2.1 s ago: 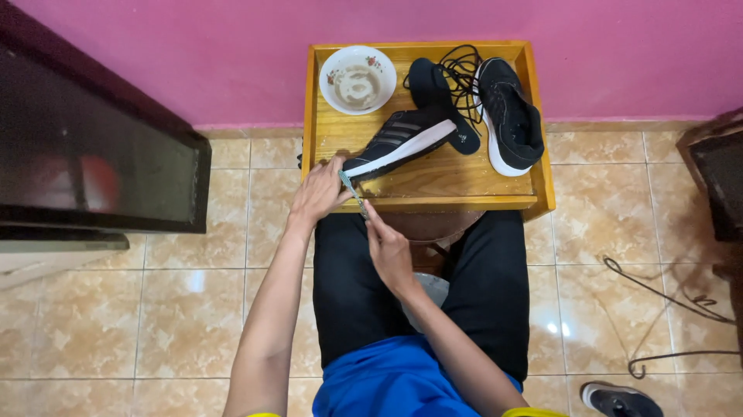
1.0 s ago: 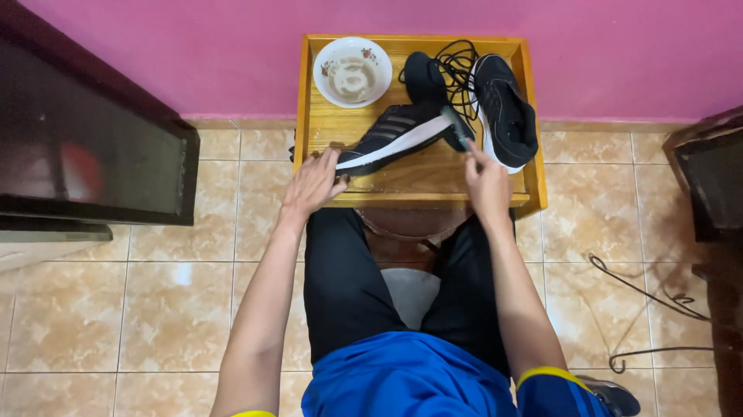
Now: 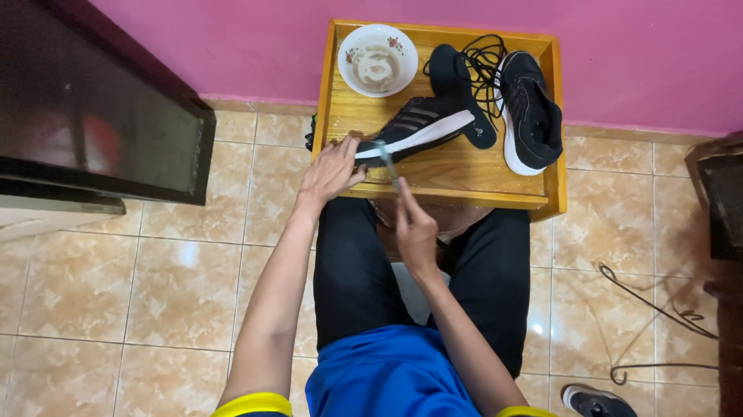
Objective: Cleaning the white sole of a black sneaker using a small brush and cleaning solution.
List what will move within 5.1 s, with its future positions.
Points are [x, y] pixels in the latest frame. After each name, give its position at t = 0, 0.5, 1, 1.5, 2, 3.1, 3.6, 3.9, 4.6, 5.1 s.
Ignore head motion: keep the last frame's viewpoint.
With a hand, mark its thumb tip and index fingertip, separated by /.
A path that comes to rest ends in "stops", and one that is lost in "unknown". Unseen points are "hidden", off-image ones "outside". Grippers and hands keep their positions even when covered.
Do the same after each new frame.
teal toothbrush: [390, 166] [397, 165] [445, 150] [442, 146] [398, 162] [469, 135] [414, 157] [394, 165] [483, 128] [383, 168]
right hand: [400, 207]/[402, 181] [402, 207]/[405, 181] [448, 185]/[451, 162] [448, 184]/[448, 160] [406, 205]/[407, 177] [473, 166]/[471, 147] [423, 199]/[423, 172] [409, 203]/[405, 179] [487, 155]/[484, 139] [398, 207]/[395, 182]

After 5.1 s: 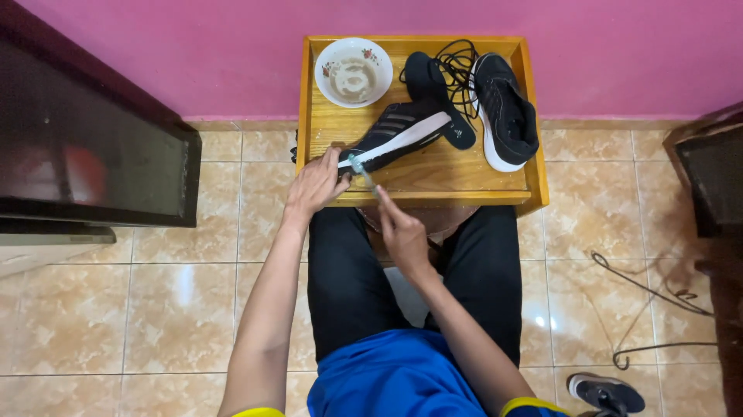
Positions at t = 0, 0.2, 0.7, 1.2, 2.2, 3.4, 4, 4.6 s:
teal toothbrush: [366, 176] [409, 157] [385, 166] [448, 129] [461, 134] [471, 137] [469, 136] [450, 136]
right hand: [383, 213]/[378, 189] [414, 194]/[413, 168] [403, 203]/[398, 179] [456, 156]/[450, 142] [470, 166]/[466, 148] [484, 161]/[479, 147] [483, 161]/[479, 150] [465, 167]/[457, 149]

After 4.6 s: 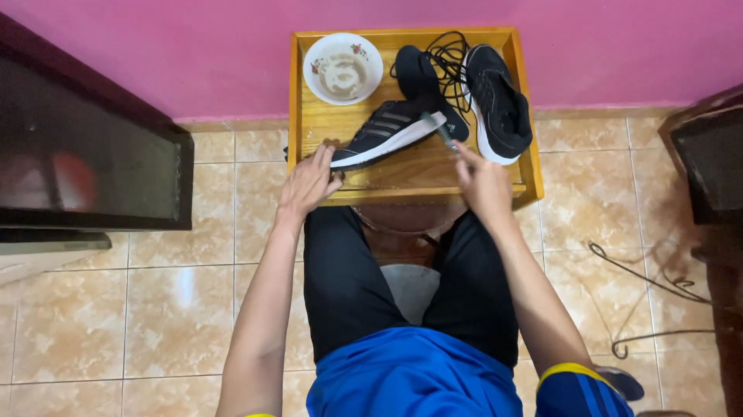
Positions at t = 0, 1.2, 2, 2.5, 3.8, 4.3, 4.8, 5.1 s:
teal toothbrush: [441, 132] [456, 133] [346, 182] [346, 185] [429, 147] [461, 130] [459, 131] [451, 135]
right hand: [457, 163]/[450, 145] [467, 160]/[464, 145] [364, 221]/[361, 195] [362, 222]/[359, 197] [445, 177]/[439, 158] [476, 158]/[472, 144] [475, 156]/[469, 143] [467, 161]/[461, 147]

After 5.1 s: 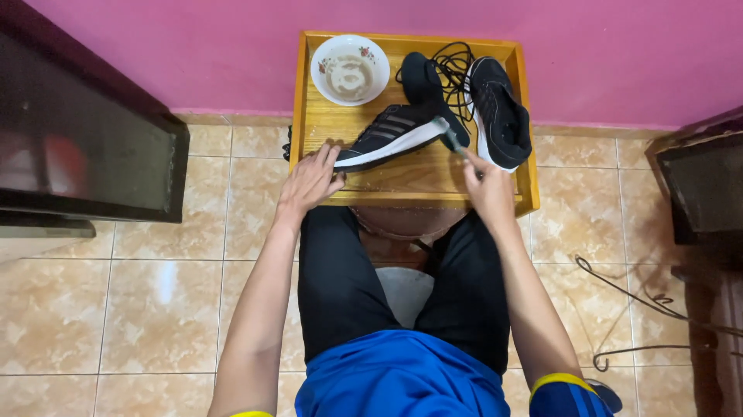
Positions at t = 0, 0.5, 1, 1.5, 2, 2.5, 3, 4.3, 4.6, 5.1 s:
teal toothbrush: [454, 140] [460, 141] [375, 173] [396, 162] [361, 179] [350, 184] [454, 141] [370, 173] [377, 178] [398, 168]
right hand: [468, 166]/[462, 152] [470, 166]/[466, 152] [389, 209]/[385, 184] [405, 205]/[403, 178] [369, 217]/[368, 190] [363, 221]/[362, 197] [459, 167]/[459, 150] [383, 213]/[380, 188] [385, 217]/[386, 188] [404, 210]/[404, 182]

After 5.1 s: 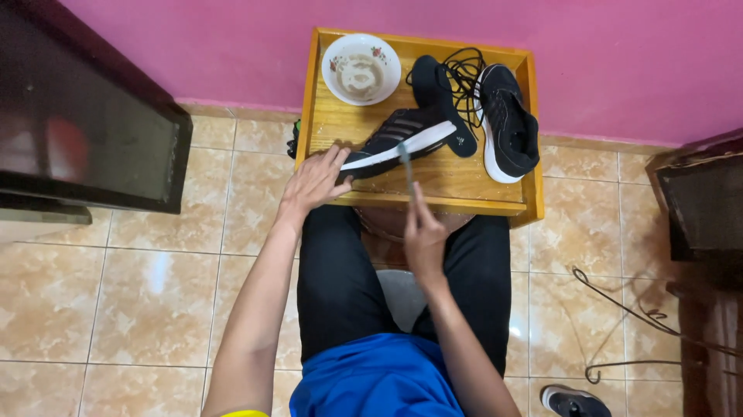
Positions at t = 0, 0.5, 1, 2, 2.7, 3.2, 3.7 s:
teal toothbrush: [407, 169] [410, 167] [392, 178] [426, 163] [468, 156] [465, 149] [475, 150]
right hand: [412, 211]/[413, 184] [414, 209]/[417, 182] [401, 219]/[402, 193] [434, 198]/[430, 175] [472, 186]/[470, 172] [473, 178]/[471, 164] [489, 175]/[483, 162]

